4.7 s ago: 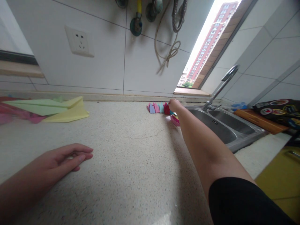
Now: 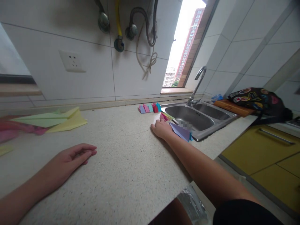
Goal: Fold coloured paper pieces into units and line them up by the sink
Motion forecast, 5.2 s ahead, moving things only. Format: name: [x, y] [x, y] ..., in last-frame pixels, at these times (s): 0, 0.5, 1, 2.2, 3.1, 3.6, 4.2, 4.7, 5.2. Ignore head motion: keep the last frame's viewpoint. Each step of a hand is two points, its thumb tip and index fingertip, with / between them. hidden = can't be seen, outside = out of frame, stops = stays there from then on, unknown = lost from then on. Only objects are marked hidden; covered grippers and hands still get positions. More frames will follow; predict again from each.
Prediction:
right hand: [152, 124]/[157, 123] [152, 123]/[157, 122] [152, 122]/[157, 121] [153, 123]/[157, 121] [153, 124]/[158, 121] [153, 124]/[158, 121] [160, 122]/[161, 118] [165, 120]/[163, 119] [164, 120]/[165, 121]

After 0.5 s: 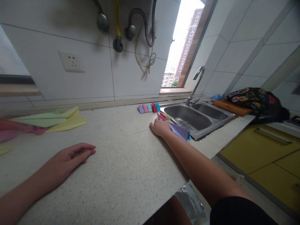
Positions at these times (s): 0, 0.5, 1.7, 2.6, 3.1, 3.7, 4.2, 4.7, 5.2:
right hand: [151, 122]/[156, 122] [151, 122]/[156, 121] [152, 123]/[156, 121] [152, 123]/[157, 121] [152, 123]/[157, 121] [159, 122]/[160, 117] [164, 120]/[162, 119] [162, 120]/[164, 120] [161, 116]/[165, 119]

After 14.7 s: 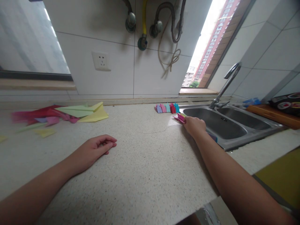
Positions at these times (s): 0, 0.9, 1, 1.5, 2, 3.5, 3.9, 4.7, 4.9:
right hand: [185, 122]/[185, 122] [180, 120]/[185, 121] [180, 120]/[185, 121] [182, 120]/[184, 121] [183, 121]/[185, 121] [183, 121]/[185, 120] [181, 120]/[185, 121] [165, 162]/[159, 155] [190, 163]/[183, 156]

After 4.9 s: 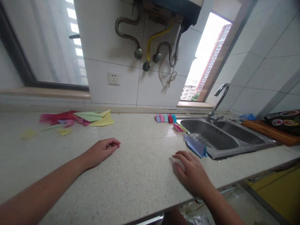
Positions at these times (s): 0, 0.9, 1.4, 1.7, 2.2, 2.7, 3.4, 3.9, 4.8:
left hand: [119, 146]/[121, 146] [114, 156]/[119, 150] [112, 166]/[116, 153] [115, 163]/[116, 149] [119, 147]/[118, 137] [121, 142]/[120, 133] [118, 142]/[119, 136] [120, 139]/[122, 138] [120, 141]/[124, 138]
right hand: [178, 163]/[173, 158] [199, 156]/[201, 151] [202, 156]/[202, 150] [169, 160]/[166, 153] [125, 156]/[124, 142] [124, 148]/[122, 137] [128, 143]/[126, 137] [128, 146]/[124, 147] [130, 139]/[125, 140]

